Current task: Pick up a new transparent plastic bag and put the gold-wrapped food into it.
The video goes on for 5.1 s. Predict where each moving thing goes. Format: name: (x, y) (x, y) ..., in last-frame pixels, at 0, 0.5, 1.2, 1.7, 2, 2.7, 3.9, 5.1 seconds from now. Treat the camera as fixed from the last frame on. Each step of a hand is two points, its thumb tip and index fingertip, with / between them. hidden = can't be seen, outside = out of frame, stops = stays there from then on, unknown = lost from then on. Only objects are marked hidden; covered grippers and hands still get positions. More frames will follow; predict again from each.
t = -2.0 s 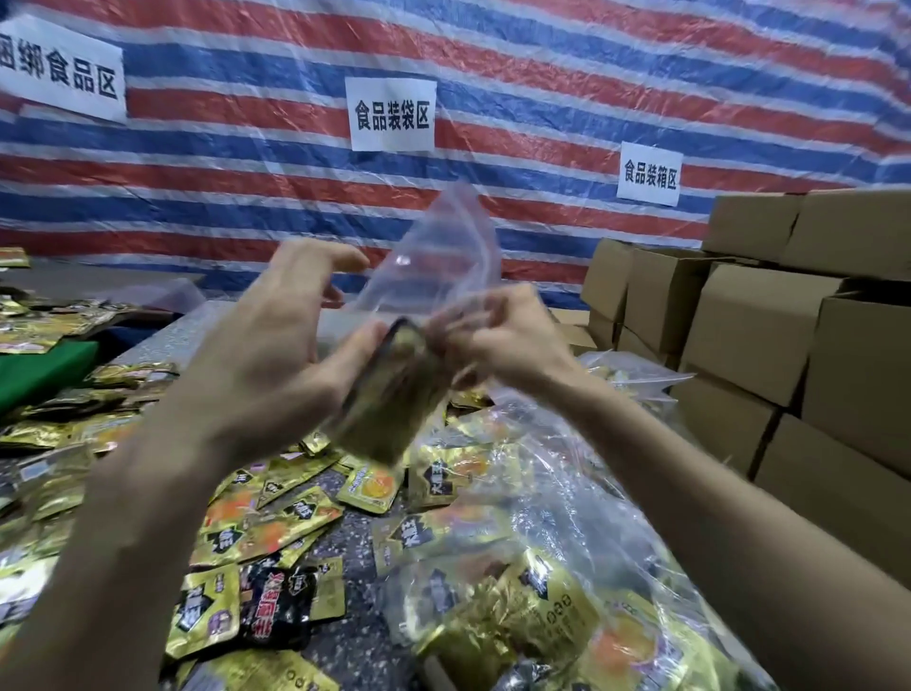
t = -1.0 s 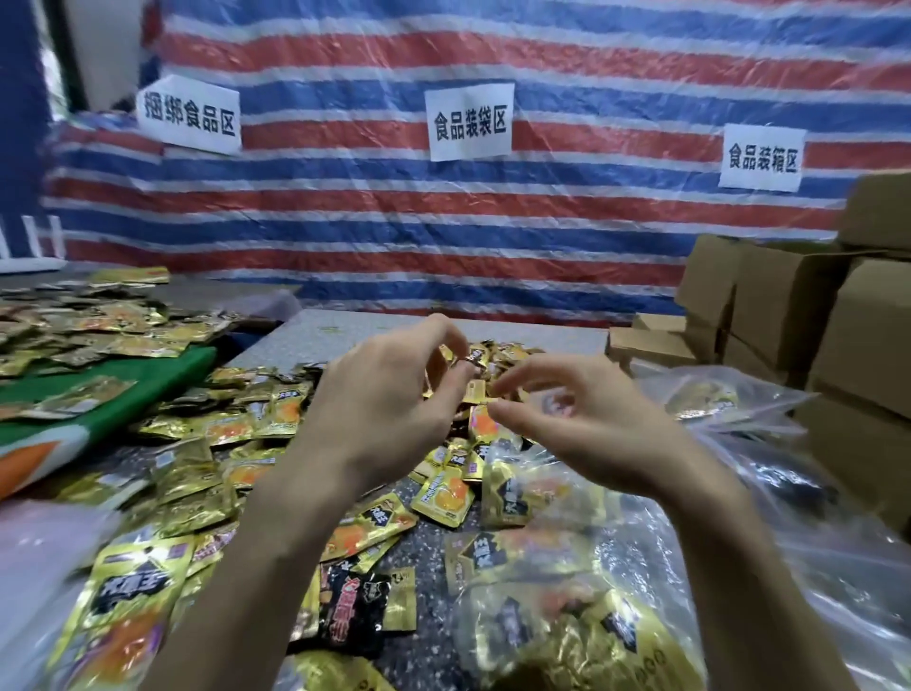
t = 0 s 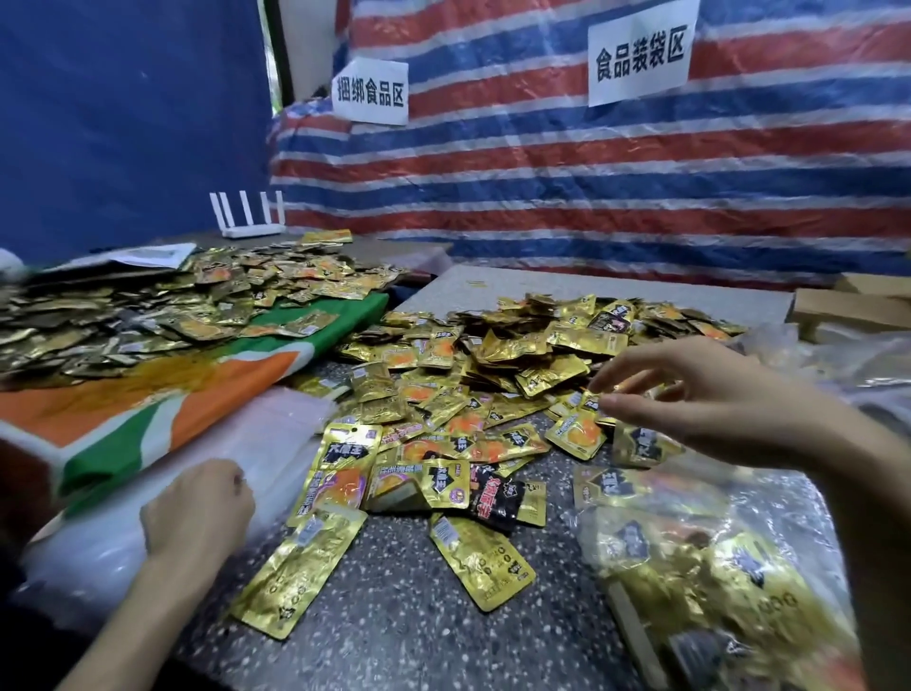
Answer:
transparent zip bag with red seal line: (214, 477) (252, 455) (679, 304) (662, 367) (652, 380) (558, 369) (556, 361) (587, 364)
gold-wrapped snack packets: hidden hidden hidden hidden hidden hidden (379, 375) (427, 334)
left hand: (232, 491)/(233, 506) (265, 371)/(247, 402) (639, 395)/(647, 403) (643, 320)/(610, 373) (646, 357)/(628, 374) (621, 321)/(615, 335) (397, 395)/(381, 392) (403, 283)/(405, 290)
right hand: (604, 405)/(583, 396) (603, 401)/(583, 392) (645, 312)/(641, 371) (642, 385)/(665, 416) (636, 400)/(671, 419) (620, 364)/(599, 291) (617, 374)/(591, 376) (615, 377)/(592, 380)

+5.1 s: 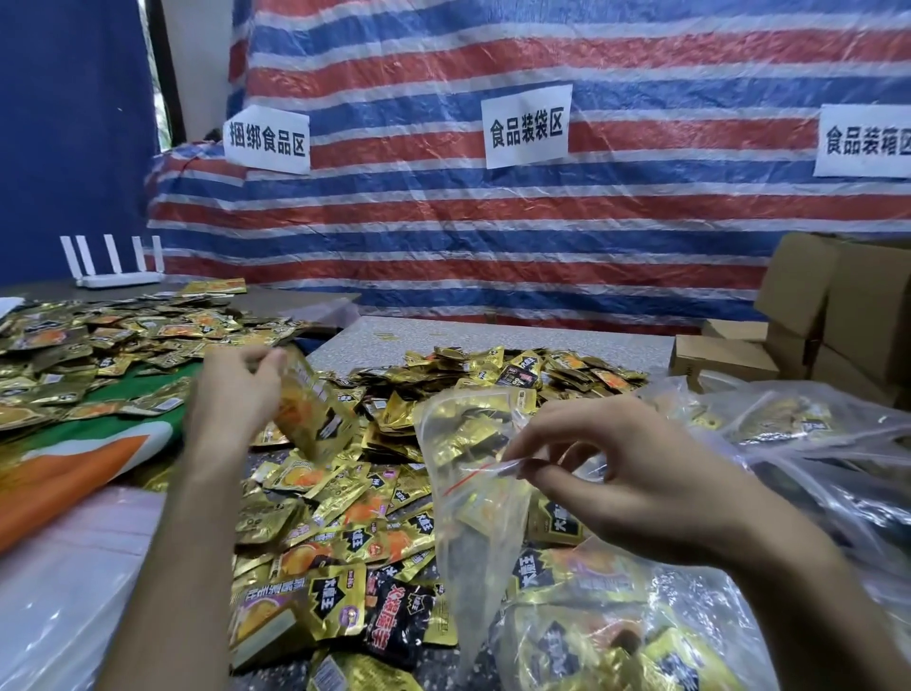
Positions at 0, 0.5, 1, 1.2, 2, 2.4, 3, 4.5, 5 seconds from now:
transparent zip bag with red seal line: (477, 506) (471, 533) (494, 511) (493, 499) (479, 509) (475, 507) (469, 517) (472, 537) (454, 527)
gold-wrapped snack packets: (313, 409) (443, 398) (482, 447) (497, 557) (473, 586) (469, 586) (461, 592) (448, 594) (416, 580)
gold-wrapped snack packets: hidden hidden hidden hidden hidden (260, 430) (378, 348) (469, 547) (483, 549)
left hand: (280, 350)/(285, 357) (378, 273)/(393, 315) (471, 348)/(461, 372) (477, 364)/(471, 365) (288, 539)/(272, 522) (245, 407)/(251, 409) (374, 353)/(355, 278) (456, 459)/(452, 421) (448, 415)/(461, 418)
right hand: (524, 466)/(499, 472) (518, 479)/(496, 491) (511, 442)/(485, 436) (532, 426)/(517, 428) (526, 449)/(510, 454) (525, 451)/(509, 457) (515, 459)/(495, 459) (496, 424)/(505, 427) (511, 476)/(531, 487)

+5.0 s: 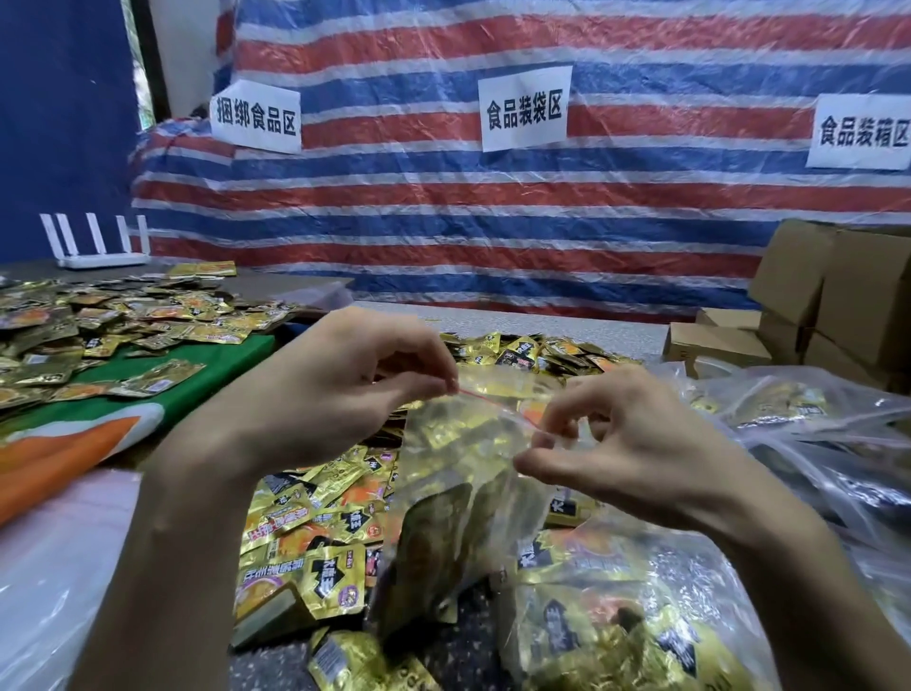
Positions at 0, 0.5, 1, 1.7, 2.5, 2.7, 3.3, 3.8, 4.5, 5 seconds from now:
transparent zip bag with red seal line: (458, 506) (451, 503) (459, 510) (457, 495) (450, 522) (450, 521) (450, 526) (452, 525) (459, 529) (458, 520)
gold-wrapped snack packets: (420, 558) (409, 571) (406, 576) (411, 545) (418, 581) (418, 577) (419, 588) (421, 593) (431, 597) (422, 594)
gold-wrapped snack packets: (487, 527) (494, 546) (494, 562) (490, 548) (486, 569) (484, 564) (487, 573) (487, 576) (492, 576) (491, 569)
left hand: (453, 394)/(465, 397) (397, 393)/(422, 390) (364, 410)/(385, 367) (379, 371)/(383, 345) (501, 410)/(499, 409) (503, 398)/(495, 405) (534, 399)/(516, 407) (517, 400)/(502, 411) (523, 405)/(517, 412) (516, 410)/(496, 411)
right hand: (515, 455)/(534, 467) (551, 451)/(571, 444) (594, 439)/(571, 413) (565, 411)/(549, 394) (539, 401)/(529, 400) (519, 409)/(525, 410) (517, 414)/(522, 413) (533, 412)/(541, 412) (536, 401)/(545, 410) (527, 399)/(530, 405)

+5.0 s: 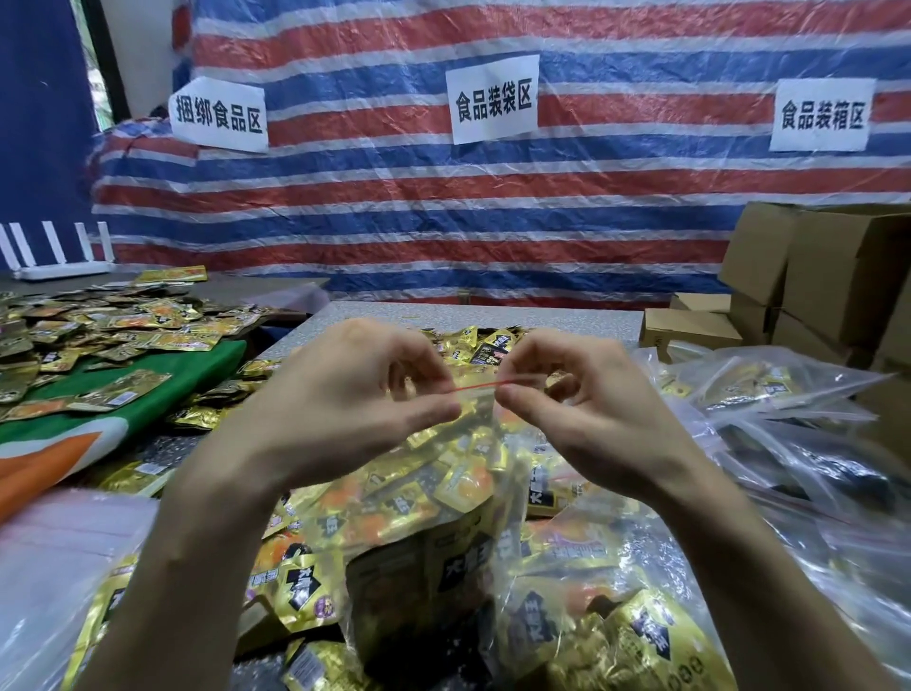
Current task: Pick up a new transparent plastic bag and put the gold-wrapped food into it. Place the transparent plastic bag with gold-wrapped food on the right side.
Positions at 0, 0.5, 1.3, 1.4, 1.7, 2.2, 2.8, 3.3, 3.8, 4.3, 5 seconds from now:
transparent zip bag with red seal line: (424, 520) (433, 511) (361, 514) (362, 520) (342, 500) (342, 505) (352, 526) (384, 528) (425, 537) (633, 500) (848, 403)
gold-wrapped snack packets: (387, 598) (383, 590) (366, 571) (369, 575) (369, 567) (371, 569) (364, 576) (366, 577) (376, 576) (528, 550) hidden
gold-wrapped snack packets: (458, 567) (460, 556) (449, 554) (450, 562) (449, 560) (454, 575) (445, 586) (449, 594) (460, 592) (566, 546) hidden
left hand: (477, 405)/(459, 406) (441, 416)/(422, 415) (374, 399)/(355, 411) (380, 402)/(363, 413) (365, 402)/(357, 406) (386, 391)/(380, 405) (359, 382)/(373, 391) (353, 391)/(358, 393) (379, 376)/(382, 375) (550, 344)/(558, 365) (664, 351)/(679, 362)
right hand: (492, 392)/(495, 398) (515, 385)/(518, 393) (425, 406)/(428, 343) (388, 391)/(388, 366) (402, 385)/(399, 391) (367, 390)/(374, 392) (421, 411)/(436, 420) (526, 456)/(531, 472) (583, 486)/(610, 520) (690, 505)/(752, 562) (867, 327)/(874, 357)

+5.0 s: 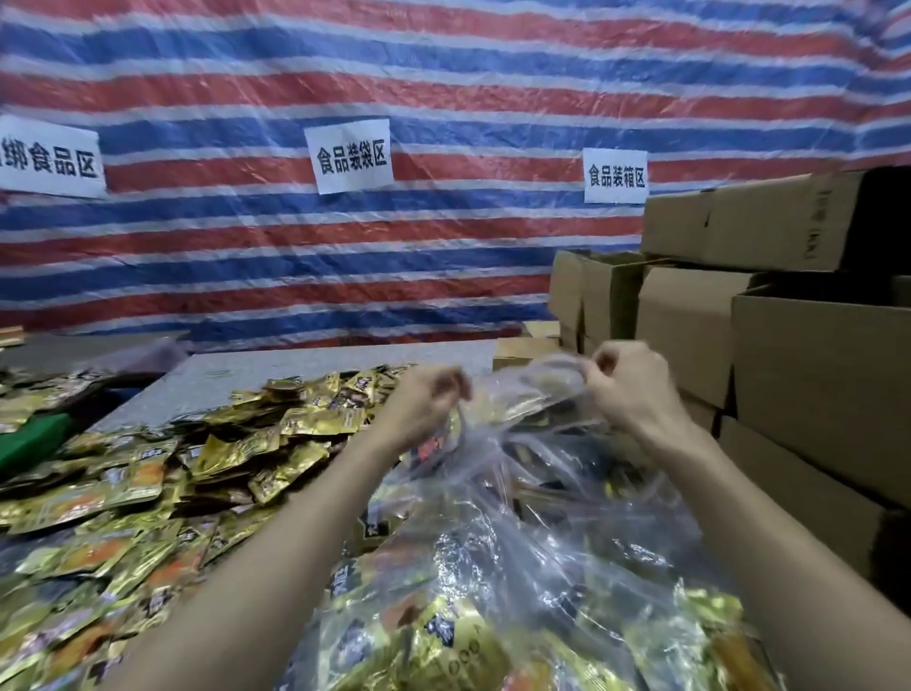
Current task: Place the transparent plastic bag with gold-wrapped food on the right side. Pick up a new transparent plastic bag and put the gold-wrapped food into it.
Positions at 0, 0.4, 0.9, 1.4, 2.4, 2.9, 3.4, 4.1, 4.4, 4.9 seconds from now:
transparent zip bag with red seal line: (527, 420) (450, 415) stops
gold-wrapped snack packets: hidden hidden hidden hidden hidden hidden hidden hidden (219, 465) (132, 388)
left hand: (460, 386)/(469, 394) (388, 462)/(394, 450) outside outside (254, 443)/(275, 487) (217, 418)/(226, 452) (188, 386)/(207, 445) (286, 500)/(284, 480) (245, 474)/(243, 455) (90, 355)/(81, 328)
right hand: (580, 356)/(584, 377) (470, 355)/(496, 342) (195, 489)/(199, 494) (221, 488)/(223, 493) (262, 465)/(284, 480) (287, 450)/(318, 444) (283, 443)/(282, 462) (286, 469)/(294, 489) (285, 466)/(293, 484) (258, 490)/(262, 497)

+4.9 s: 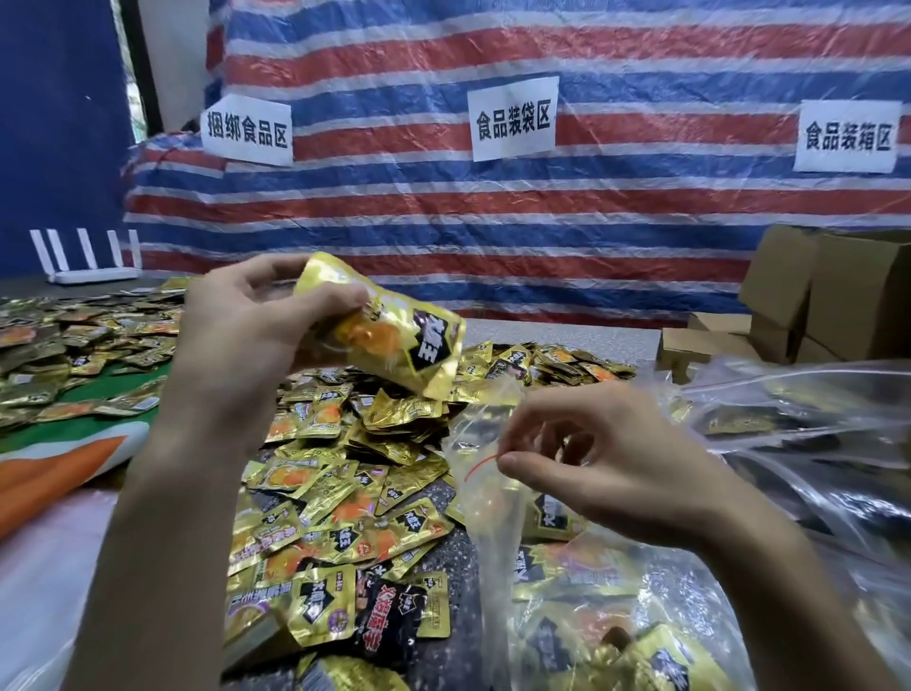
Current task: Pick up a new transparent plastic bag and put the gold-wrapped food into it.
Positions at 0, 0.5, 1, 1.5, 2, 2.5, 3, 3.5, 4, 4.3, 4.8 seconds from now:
transparent zip bag with red seal line: (491, 506) (482, 528) (479, 487) (487, 485) (483, 480) (477, 473) (483, 472) (480, 474) (466, 515) (465, 522) (465, 471)
gold-wrapped snack packets: (384, 328) (459, 414) (490, 566) (491, 556) (479, 554) (475, 550) (479, 552) (474, 563) (452, 563) (448, 576) (450, 547)
bunch of gold-wrapped snack packets: hidden hidden hidden hidden hidden hidden (389, 431) (365, 322) (481, 335) (489, 373) (483, 500)
left hand: (363, 286)/(342, 260) (481, 377)/(448, 351) (481, 395)/(457, 347) (395, 372)/(392, 375) (429, 438)/(406, 414) (432, 430)/(411, 409) (383, 463)/(384, 404) (391, 328)/(380, 323) (504, 324)/(493, 323) (522, 352)/(501, 375) (454, 300)/(467, 346)
right hand: (499, 460)/(502, 468) (474, 458)/(469, 460) (504, 433)/(505, 437) (516, 431)/(518, 439) (515, 433)/(516, 442) (507, 437)/(507, 445) (509, 437)/(511, 445) (504, 439)/(506, 448) (492, 449)/(487, 451) (483, 447)/(479, 448) (502, 414)/(500, 416)

